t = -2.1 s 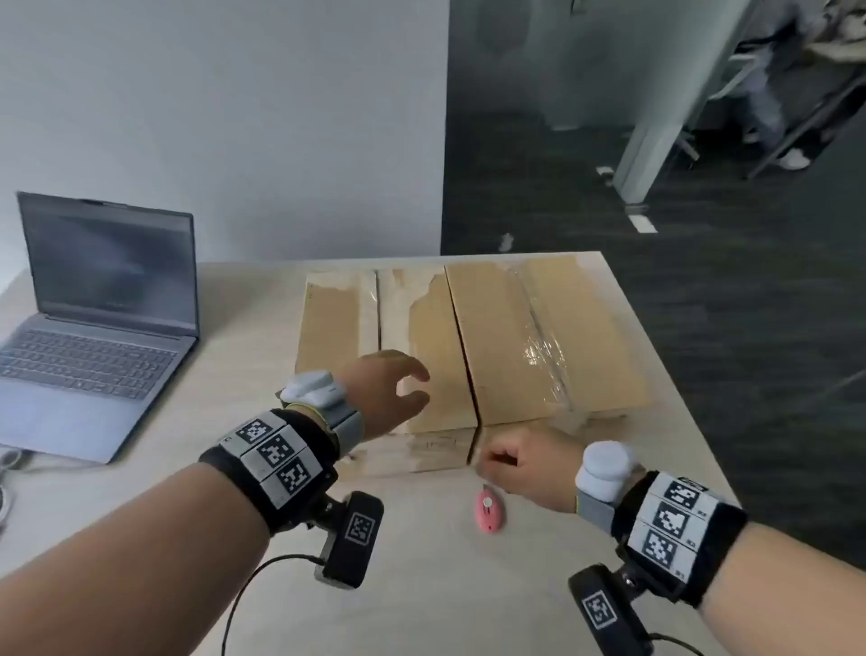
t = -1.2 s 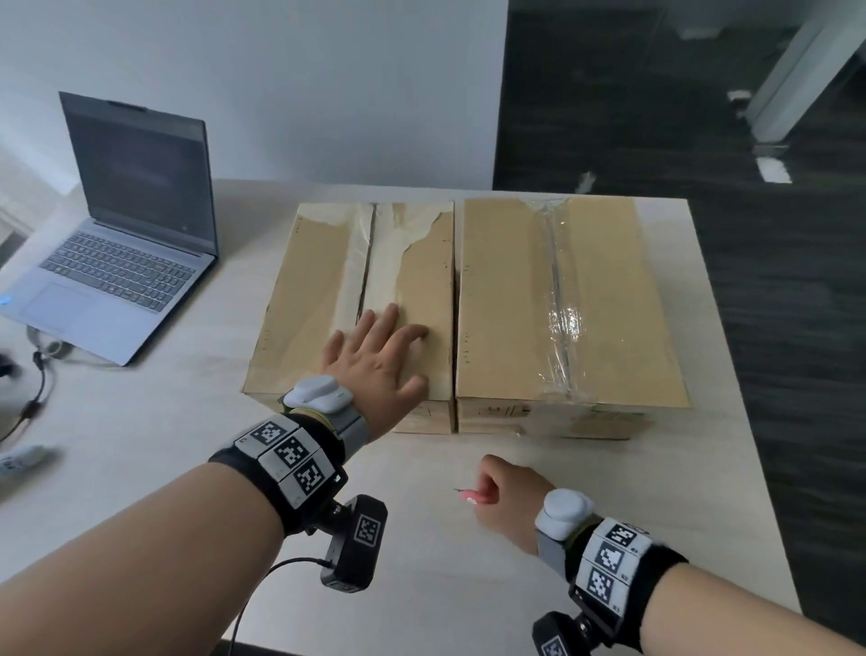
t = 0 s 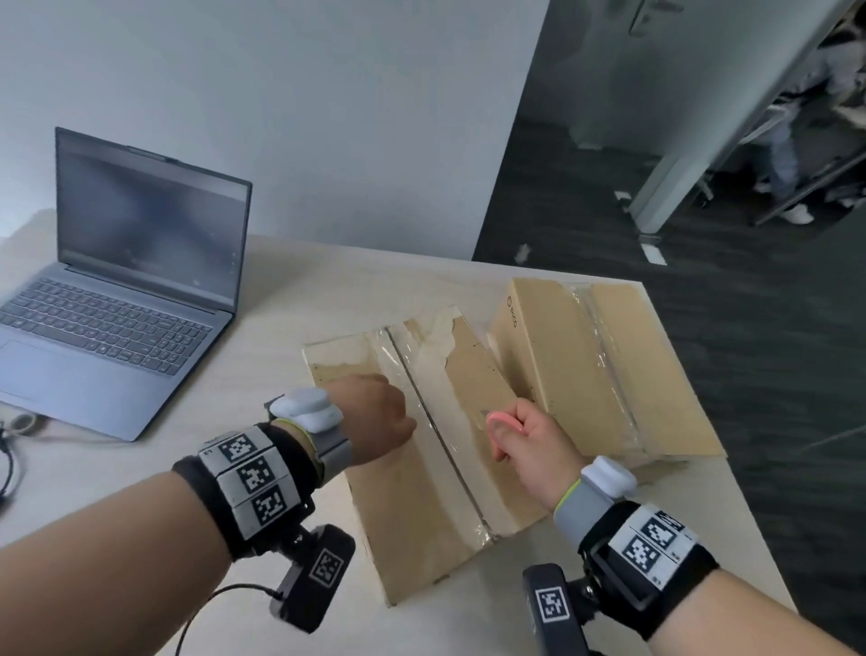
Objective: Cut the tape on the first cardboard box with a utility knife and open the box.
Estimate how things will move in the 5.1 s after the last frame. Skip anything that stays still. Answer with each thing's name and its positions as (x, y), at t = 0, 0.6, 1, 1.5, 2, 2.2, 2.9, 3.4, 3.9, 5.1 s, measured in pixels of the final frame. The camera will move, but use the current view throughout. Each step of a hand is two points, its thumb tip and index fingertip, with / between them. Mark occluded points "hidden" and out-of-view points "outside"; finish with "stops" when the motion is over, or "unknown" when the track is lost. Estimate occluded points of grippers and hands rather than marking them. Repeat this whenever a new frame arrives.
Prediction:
small pink utility knife: (503, 423) (467, 402) (402, 344) (389, 342) (389, 353) (394, 360) (433, 431) (474, 491) (508, 546) (575, 484)
left hand: (407, 415)/(393, 426) (387, 378)/(354, 358) (386, 389)/(358, 355) (387, 386)/(356, 348) (388, 385)/(356, 344) (388, 387)/(356, 346) (391, 387)/(358, 348) (432, 433)/(452, 384) (454, 493)/(470, 419) (515, 586)/(519, 490)
right hand: (491, 420)/(500, 440) (459, 403)/(448, 402) (395, 343)/(393, 340) (386, 339)/(383, 339) (391, 354)/(386, 351) (396, 362)/(396, 356) (436, 434)/(427, 425) (470, 492)/(464, 481) (506, 543)/(497, 532) (563, 484)/(554, 470)

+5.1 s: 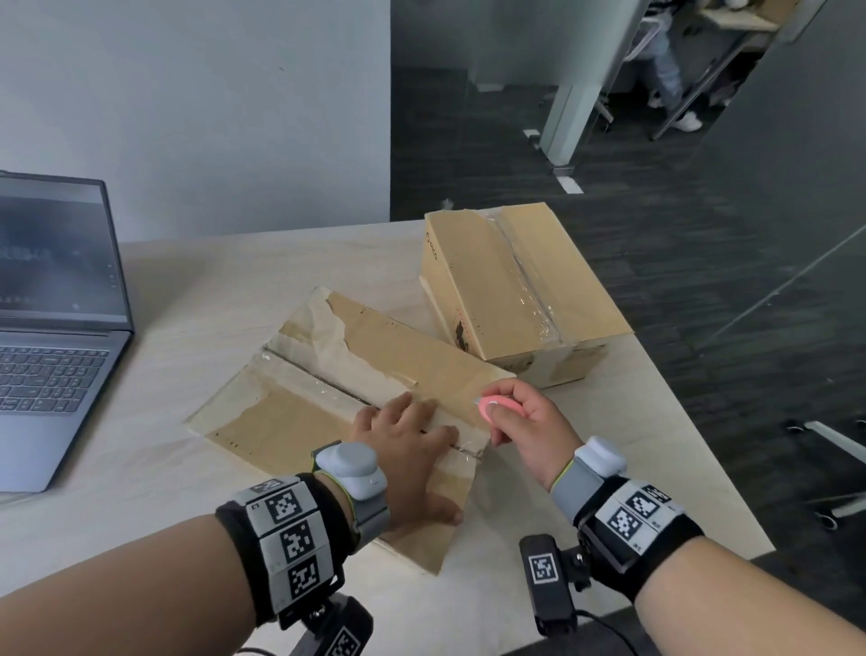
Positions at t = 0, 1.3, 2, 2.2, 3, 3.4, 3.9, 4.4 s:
cardboard box with torn top: (359, 413) (425, 478) (432, 475) (433, 476) (432, 475) (423, 472) (423, 465) (419, 463)
small pink utility knife: (498, 406) (548, 461) (555, 458) (553, 460) (562, 500) (575, 469) (557, 441) (557, 439)
left hand: (464, 512)/(456, 427) (558, 556)/(511, 458) (557, 558)/(516, 463) (558, 558)/(515, 464) (531, 510)/(514, 458) (499, 466)/(521, 406) (486, 453)/(533, 405) (493, 449)/(529, 406)
right hand: (490, 409)/(480, 399) (534, 462)/(532, 460) (540, 459)/(539, 455) (537, 461)/(537, 459) (550, 505)/(549, 501) (562, 468)/(560, 466) (546, 438)/(544, 433) (544, 435)/(543, 433)

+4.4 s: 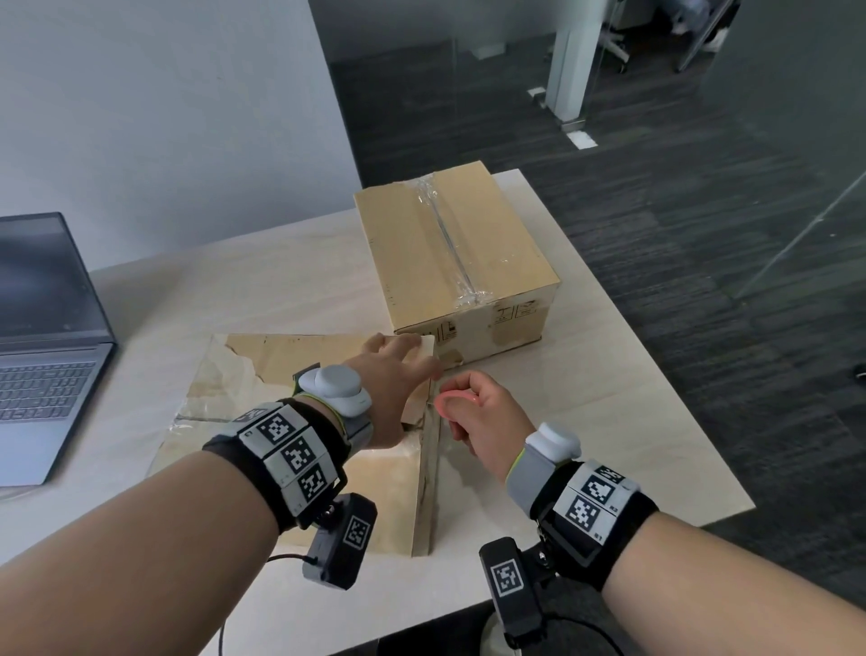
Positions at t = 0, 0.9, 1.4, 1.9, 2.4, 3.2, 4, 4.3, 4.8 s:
cardboard box with torn top: (304, 436) (308, 436) (307, 436) (311, 436) (309, 444) (247, 474) (246, 472) (251, 469) (254, 468)
small pink utility knife: (455, 402) (455, 398) (450, 404) (466, 413) (407, 388) (167, 484) (154, 476) (160, 474) (167, 452)
left hand: (398, 418)/(436, 371) (405, 418)/(439, 379) (409, 420)/(438, 382) (386, 415)/(437, 361) (220, 442)/(194, 390) (159, 452)/(199, 478) (157, 467)/(161, 475) (153, 463)/(176, 470) (173, 456)/(180, 445)
right hand: (441, 399)/(440, 397) (439, 395)/(436, 392) (436, 404)/(438, 404) (454, 412)/(454, 410) (394, 389)/(389, 383) (168, 458)/(167, 458) (201, 510)/(252, 480) (201, 507)/(256, 480) (203, 499)/(261, 478)

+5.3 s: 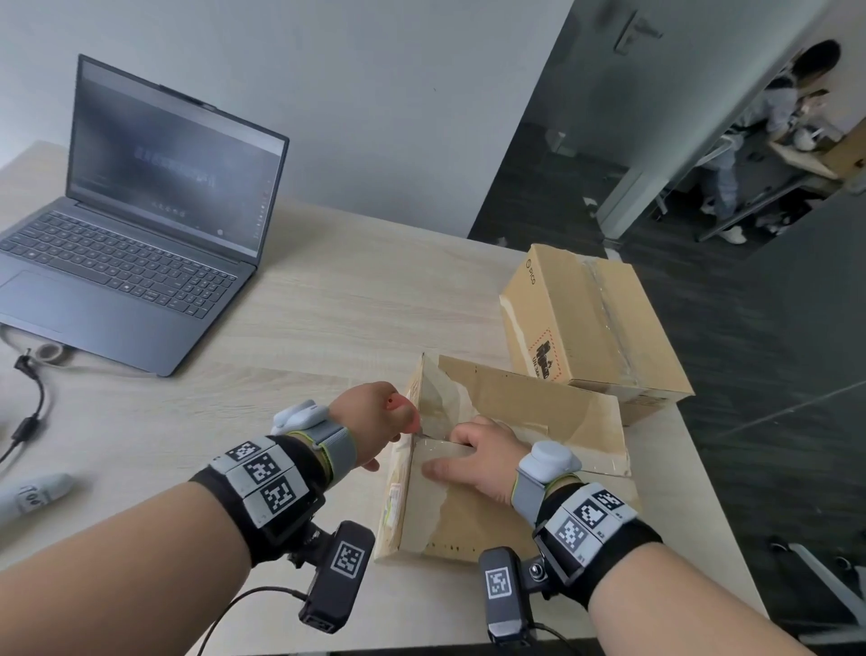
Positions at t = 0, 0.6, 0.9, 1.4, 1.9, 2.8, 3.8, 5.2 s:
small pink utility knife: (403, 413) (403, 420) (411, 422) (398, 417) (396, 410) (406, 419) (401, 435) (402, 435)
left hand: (407, 414)/(410, 422) (415, 420)/(404, 431) (425, 427)/(408, 419) (413, 412)/(401, 419) (412, 407)/(387, 411) (418, 421)/(397, 412) (413, 438)/(392, 425) (416, 432)/(392, 423)

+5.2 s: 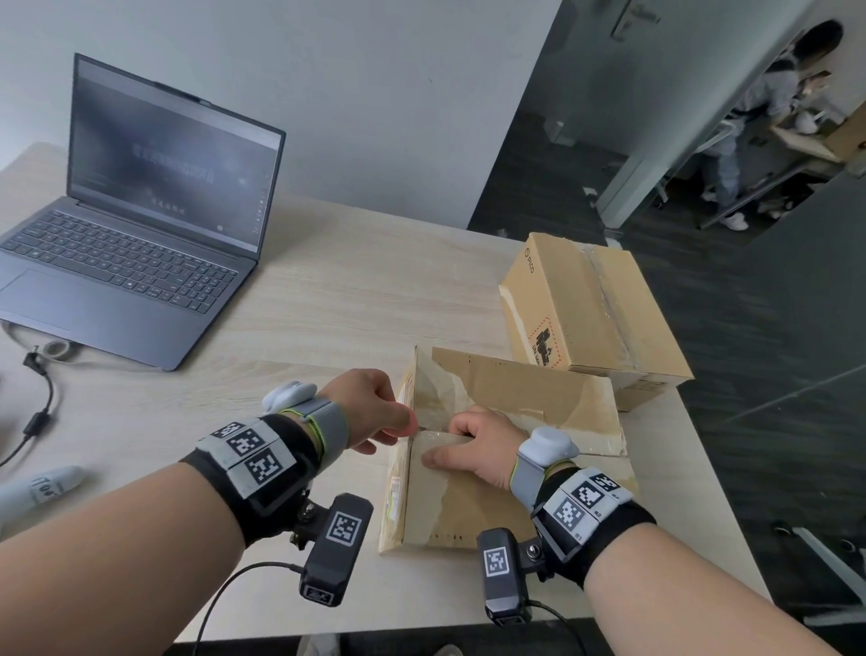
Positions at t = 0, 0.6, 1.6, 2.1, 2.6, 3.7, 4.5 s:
small pink utility knife: (403, 421) (402, 426) (396, 396) (403, 396) (395, 404) (395, 408) (406, 406)
left hand: (417, 418)/(394, 409) (413, 424)/(394, 408) (404, 395)/(395, 396) (405, 395)/(416, 392) (398, 391)/(403, 412) (406, 409)/(410, 390) (401, 403)/(424, 401)

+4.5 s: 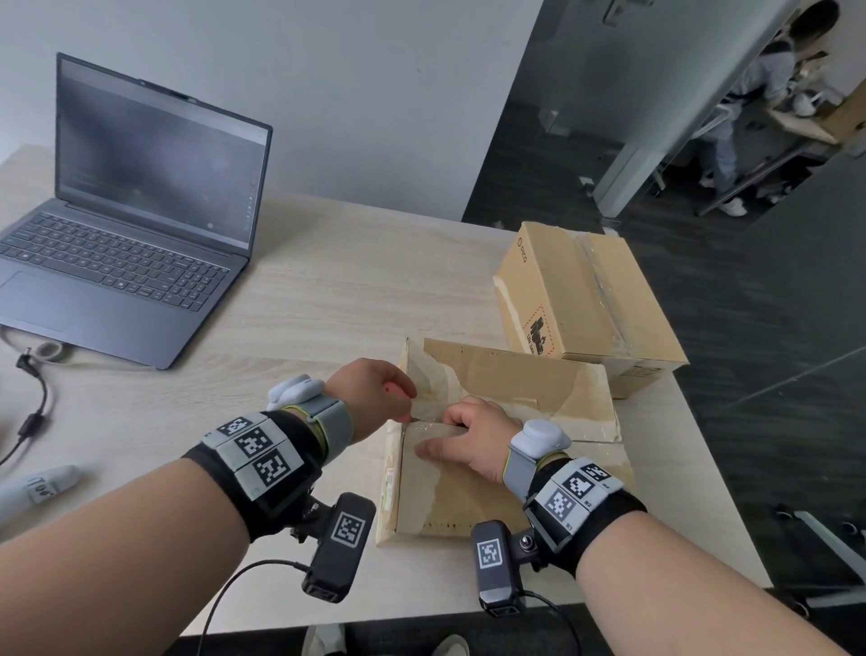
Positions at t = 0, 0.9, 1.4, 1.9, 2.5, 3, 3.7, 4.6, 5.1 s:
small pink utility knife: (398, 398) (396, 417) (392, 411) (385, 415) (381, 412) (389, 414) (390, 427) (365, 408) (379, 403)
left hand: (392, 394)/(416, 392) (394, 417)/(408, 406) (389, 411)/(402, 399) (387, 415)/(398, 403) (384, 410)/(398, 403) (390, 412)/(405, 404) (391, 435)/(405, 421) (370, 408)/(366, 388) (384, 401)/(376, 385)
right hand: (415, 447)/(451, 442) (412, 453)/(449, 447) (414, 453)/(456, 445) (413, 453)/(455, 443) (412, 453)/(456, 446) (413, 454)/(454, 446) (412, 456)/(451, 447) (422, 435)/(406, 361) (417, 422)/(396, 342)

